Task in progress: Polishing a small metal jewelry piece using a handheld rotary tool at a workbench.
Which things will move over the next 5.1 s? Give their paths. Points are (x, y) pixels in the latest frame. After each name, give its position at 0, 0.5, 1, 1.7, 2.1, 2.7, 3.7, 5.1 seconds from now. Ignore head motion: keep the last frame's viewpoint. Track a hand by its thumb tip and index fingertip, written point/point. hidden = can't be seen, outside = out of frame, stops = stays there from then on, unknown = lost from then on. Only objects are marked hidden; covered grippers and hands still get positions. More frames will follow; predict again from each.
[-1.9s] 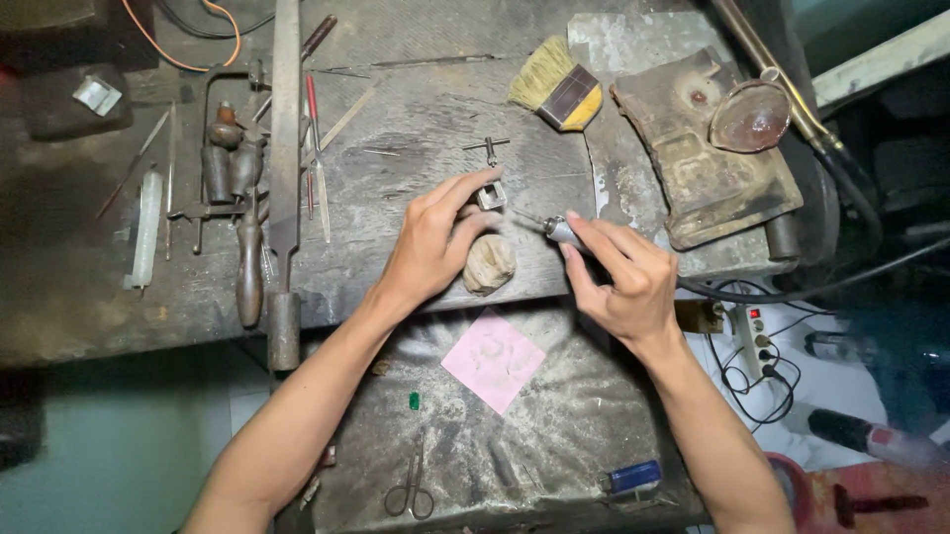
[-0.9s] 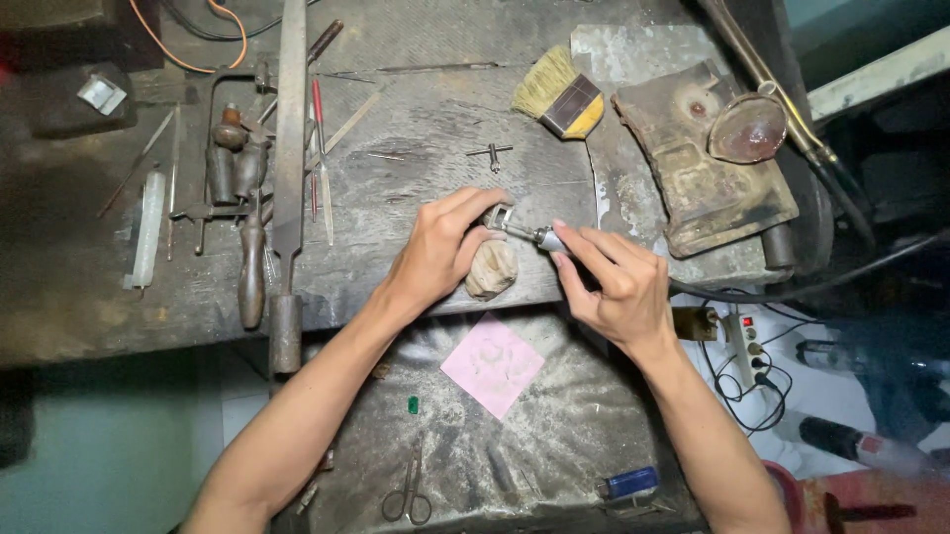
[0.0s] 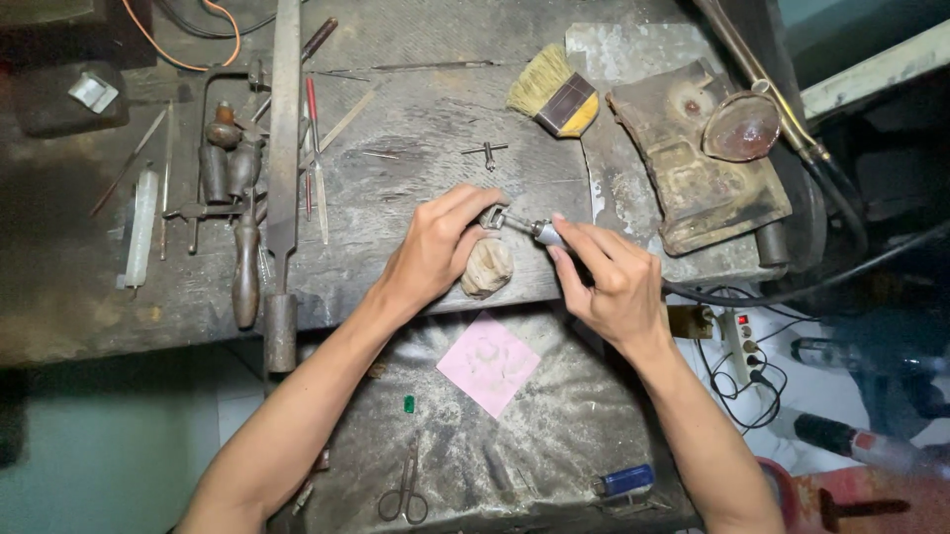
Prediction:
right hand: (555, 245)/(552, 225) (554, 247)/(551, 227) (555, 246)/(553, 223) (553, 250)/(551, 231) (552, 252)/(549, 233) (555, 249)/(552, 227) (554, 251)/(551, 230) (566, 249)/(571, 218)

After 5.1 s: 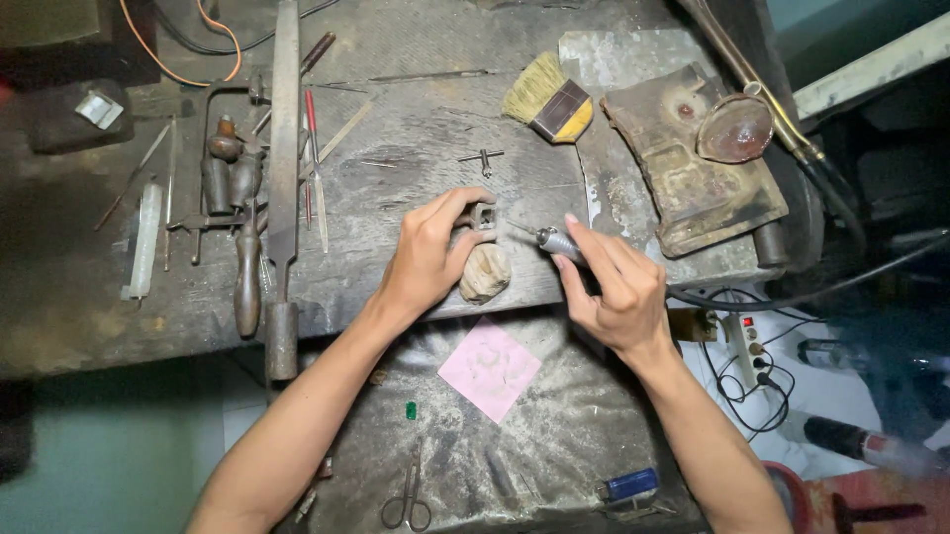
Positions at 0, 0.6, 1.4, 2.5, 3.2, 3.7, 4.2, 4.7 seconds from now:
right hand: (561, 253)/(564, 223) (557, 254)/(563, 223) (553, 254)/(557, 222) (539, 251)/(542, 230) (539, 250)/(542, 231) (553, 251)/(556, 229) (542, 254)/(539, 234) (545, 256)/(542, 237)

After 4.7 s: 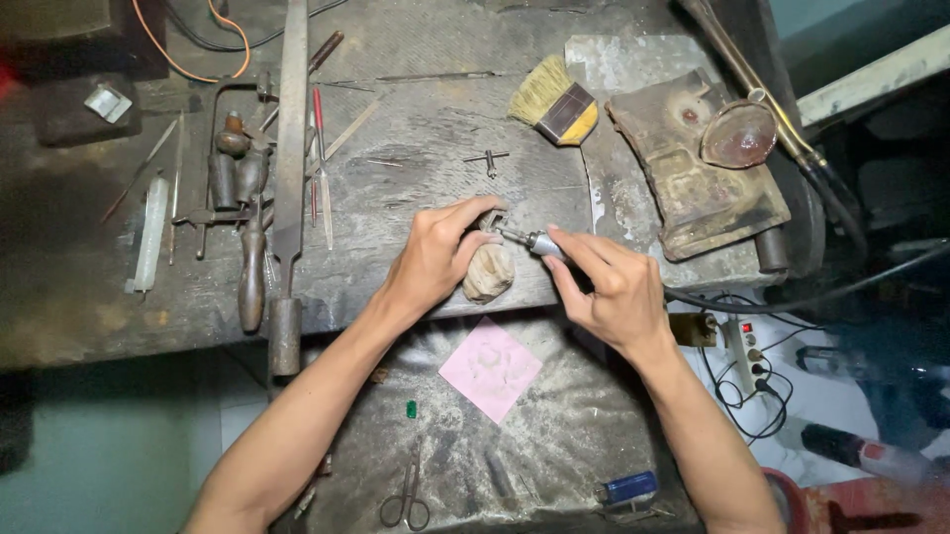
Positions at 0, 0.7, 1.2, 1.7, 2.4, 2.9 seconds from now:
left hand: (493, 233)/(504, 203) (494, 232)/(505, 203) (495, 233)/(504, 203) (498, 233)/(491, 201) stops
right hand: (550, 256)/(547, 237) (551, 259)/(547, 238) (552, 258)/(549, 239) (563, 255)/(564, 235) (562, 254)/(563, 233) (565, 251)/(568, 227)

